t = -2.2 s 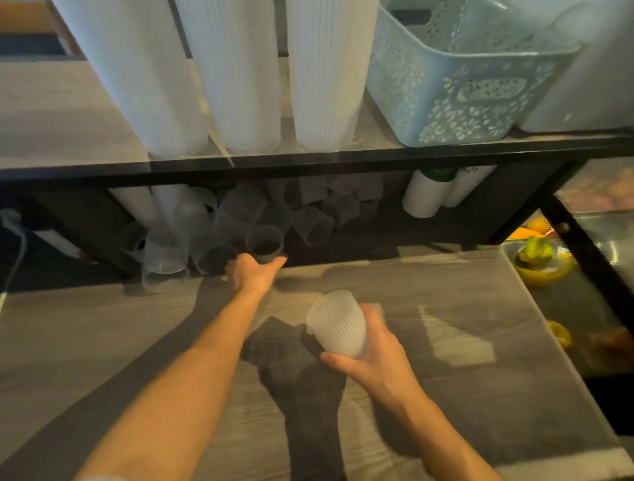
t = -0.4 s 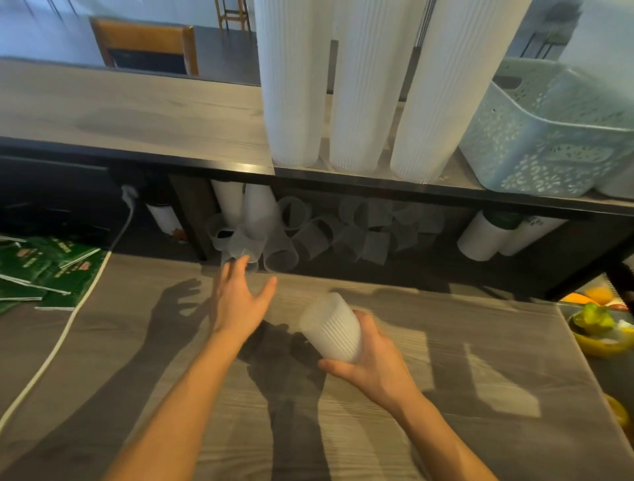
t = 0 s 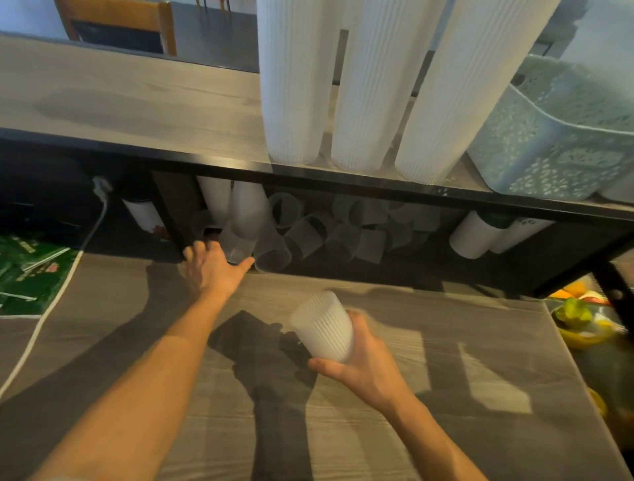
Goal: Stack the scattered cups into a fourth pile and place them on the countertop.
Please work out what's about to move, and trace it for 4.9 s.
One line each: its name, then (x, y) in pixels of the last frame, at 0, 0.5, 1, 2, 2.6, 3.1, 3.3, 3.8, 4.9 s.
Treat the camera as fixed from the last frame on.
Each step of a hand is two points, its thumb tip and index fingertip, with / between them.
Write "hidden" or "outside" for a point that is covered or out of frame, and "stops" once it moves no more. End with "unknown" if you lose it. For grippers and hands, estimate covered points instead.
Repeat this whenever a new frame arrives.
stack of ribbed translucent cups: (323, 326) (329, 329) (333, 348) (291, 379) (286, 359) (303, 363) (310, 370) (324, 380) (332, 324)
translucent plastic cup: (238, 241) (226, 246) (265, 291) hidden hidden hidden hidden hidden hidden
translucent plastic cup: (220, 270) (220, 270) (220, 270) (220, 270) (196, 276) (240, 313) (273, 333) hidden hidden
left hand: (250, 257)/(212, 249) (239, 263)/(206, 239) (272, 300)/(250, 270) (279, 357)/(272, 316) (217, 287)/(172, 273) (241, 319)/(217, 293) (275, 336)/(266, 301) (315, 346)/(311, 312) (279, 266)/(238, 255)
right hand: (310, 364)/(339, 311) (315, 366)/(343, 312) (321, 388)/(345, 333) (276, 423)/(300, 349) (277, 399)/(306, 339) (297, 406)/(321, 338) (304, 412)/(326, 339) (316, 426)/(335, 351) (318, 361)/(348, 311)

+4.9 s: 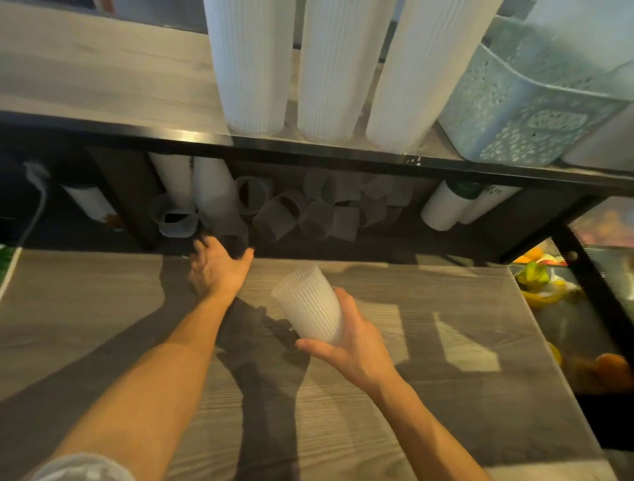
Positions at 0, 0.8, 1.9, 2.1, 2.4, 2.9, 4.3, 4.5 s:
stack of ribbed translucent cups: (310, 305) (311, 325) (313, 305) (300, 300) (277, 290) (284, 296) (308, 304) (314, 304)
translucent plastic cup: (231, 240) (260, 282) hidden hidden hidden hidden hidden hidden
left hand: (251, 249)/(205, 241) (256, 284)/(249, 244) (207, 238)/(162, 230) (205, 239)/(161, 231) (195, 231)/(147, 213) (195, 233)/(147, 227) (227, 224)/(205, 241) (212, 221)/(188, 241)
right hand: (297, 344)/(326, 291) (310, 374)/(323, 299) (304, 348)/(330, 295) (290, 341)/(316, 290) (267, 327)/(296, 283) (274, 332)/(302, 286) (299, 351)/(325, 294) (305, 347)/(331, 293)

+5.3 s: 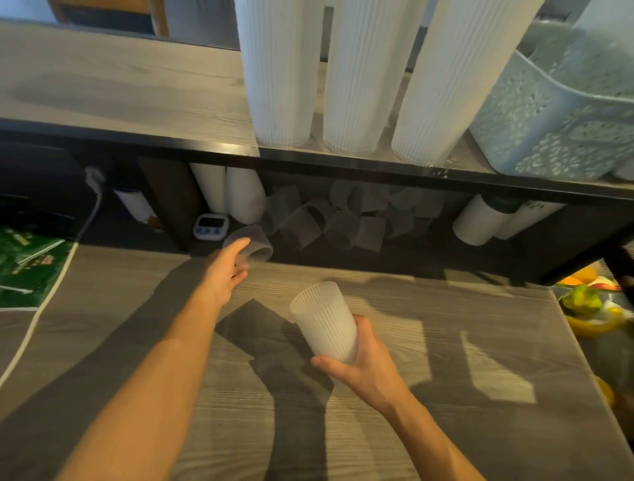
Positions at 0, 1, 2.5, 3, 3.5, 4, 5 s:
stack of ribbed translucent cups: (325, 322) (322, 335) (331, 309) (316, 330) (325, 340) (332, 338) (384, 304)
translucent plastic cup: (278, 211) (278, 211) (266, 225) (258, 270) (290, 303) hidden hidden
left hand: (250, 239)/(246, 242) (327, 330)/(295, 285) (269, 235)/(253, 237) (247, 249)/(252, 255) (293, 285)/(282, 265) (336, 318)/(316, 287) (314, 243)/(284, 228)
right hand: (312, 361)/(343, 317) (311, 385)/(336, 329) (320, 344)/(348, 311) (310, 374)/(339, 325) (316, 389)/(343, 330) (314, 384)/(341, 329) (368, 336)/(402, 312)

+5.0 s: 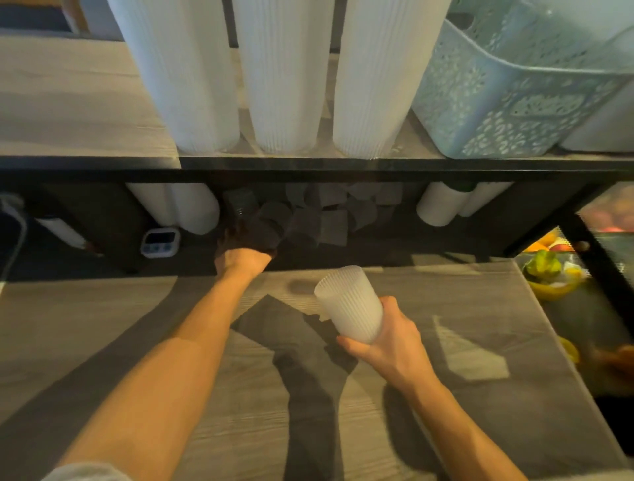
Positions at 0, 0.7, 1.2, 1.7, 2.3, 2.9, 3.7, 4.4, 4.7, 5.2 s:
stack of ribbed translucent cups: (351, 304) (317, 329) (329, 332) (354, 309) (351, 312) (333, 332) (298, 355) (309, 283) (306, 290) (307, 303)
translucent plastic cup: (260, 236) (281, 298) hidden hidden hidden hidden hidden hidden hidden hidden
translucent plastic cup: (274, 217) (274, 217) (274, 217) (274, 217) (269, 226) (247, 279) hidden hidden hidden hidden
translucent plastic cup: (241, 203) (241, 203) (241, 203) (241, 203) (241, 203) (241, 203) (241, 203) (241, 203) (242, 208) (251, 216)
left hand: (275, 246)/(243, 234) (302, 317)/(265, 275) (318, 329)/(294, 291) (288, 220)/(259, 216) (284, 232)/(254, 221) (236, 277)/(232, 270) (287, 339)/(279, 302) (255, 219)/(231, 196) (254, 222)/(236, 200) (257, 231)/(238, 205)
right hand: (337, 341)/(370, 310) (313, 375)/(334, 317) (316, 379)/(342, 323) (344, 349)/(371, 309) (338, 352)/(366, 310) (320, 377)/(349, 330) (289, 409)/(312, 338) (295, 323)/(331, 291) (293, 329)/(327, 297) (294, 343)/(326, 308)

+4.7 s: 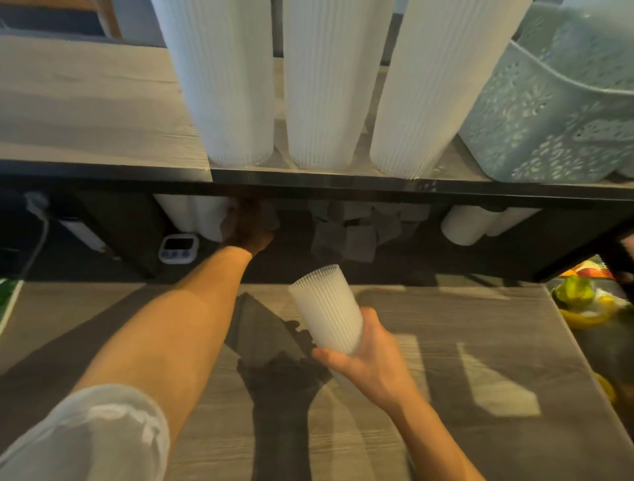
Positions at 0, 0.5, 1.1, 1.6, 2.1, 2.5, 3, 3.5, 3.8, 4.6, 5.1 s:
stack of ribbed translucent cups: (328, 310) (328, 324) (336, 362) (355, 383) (405, 352) (417, 346) (393, 345) (372, 367) (384, 381) (431, 352) (422, 351)
translucent plastic cup: (262, 217) (271, 226) (269, 308) hidden hidden hidden hidden hidden hidden hidden hidden
translucent plastic cup: (328, 240) (328, 240) (328, 240) (328, 240) (328, 240) (328, 238) (312, 266) (342, 318) hidden hidden hidden
translucent plastic cup: (360, 243) (360, 243) (360, 243) (360, 243) (360, 243) (360, 243) (360, 243) (360, 243) (360, 243) (360, 243) (360, 266)
left hand: (273, 232)/(256, 209) (277, 243)/(258, 214) (259, 299)/(256, 280) (347, 351)/(340, 316) (360, 264)/(330, 257) (352, 233)/(321, 224) (325, 262)/(308, 269) (361, 327)/(343, 305) (385, 353)/(352, 317) (377, 271)/(361, 242) (387, 266)/(355, 251)
right hand: (314, 353)/(349, 318) (314, 368)/(348, 331) (331, 415)/(359, 357) (350, 449)/(368, 373) (399, 400)/(424, 349) (409, 395)/(435, 351) (385, 392)/(413, 346) (363, 420)/(391, 366) (370, 437)/(394, 377) (423, 398)/(451, 360) (414, 397)/(442, 362)

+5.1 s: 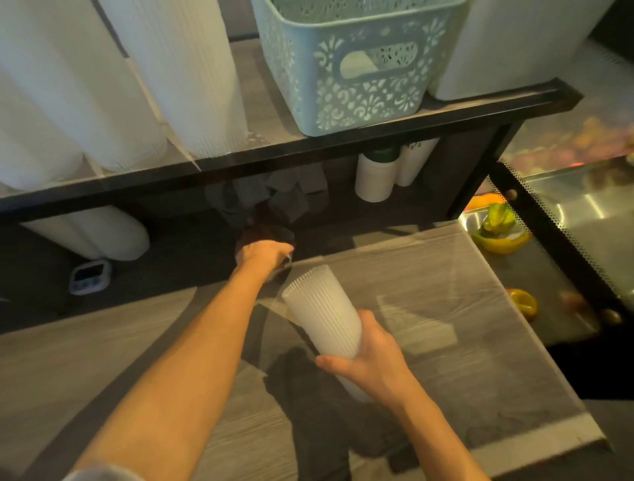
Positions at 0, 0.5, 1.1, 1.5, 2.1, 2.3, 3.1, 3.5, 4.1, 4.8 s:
stack of ribbed translucent cups: (324, 314) (317, 336) (327, 341) (326, 301) (303, 285) (306, 285) (316, 299) (311, 316) (285, 346) (241, 344)
translucent plastic cup: (272, 248) (267, 286) hidden hidden hidden hidden hidden hidden hidden hidden
translucent plastic cup: (252, 189) (252, 189) (252, 189) (252, 189) (252, 189) (252, 189) (228, 237) (243, 294) hidden hidden
translucent plastic cup: (221, 195) (221, 195) (221, 195) (221, 195) (221, 195) (221, 195) (221, 195) (221, 195) (221, 195) (102, 306)
left hand: (291, 242)/(263, 235) (276, 287)/(256, 256) (311, 300)/(292, 270) (250, 223)/(233, 225) (228, 169)/(205, 180) (273, 199)/(246, 159) (248, 258)/(208, 237) (240, 292)/(238, 269) (242, 316)/(259, 282) (110, 307)/(71, 313)
right hand: (316, 359)/(348, 319) (311, 389)/(339, 338) (324, 397)/(343, 338) (321, 346)/(353, 307) (296, 325)/(329, 291) (298, 325)/(332, 292) (311, 342)/(342, 305) (313, 364)/(339, 318) (296, 393)/(310, 329) (247, 399)/(272, 328)

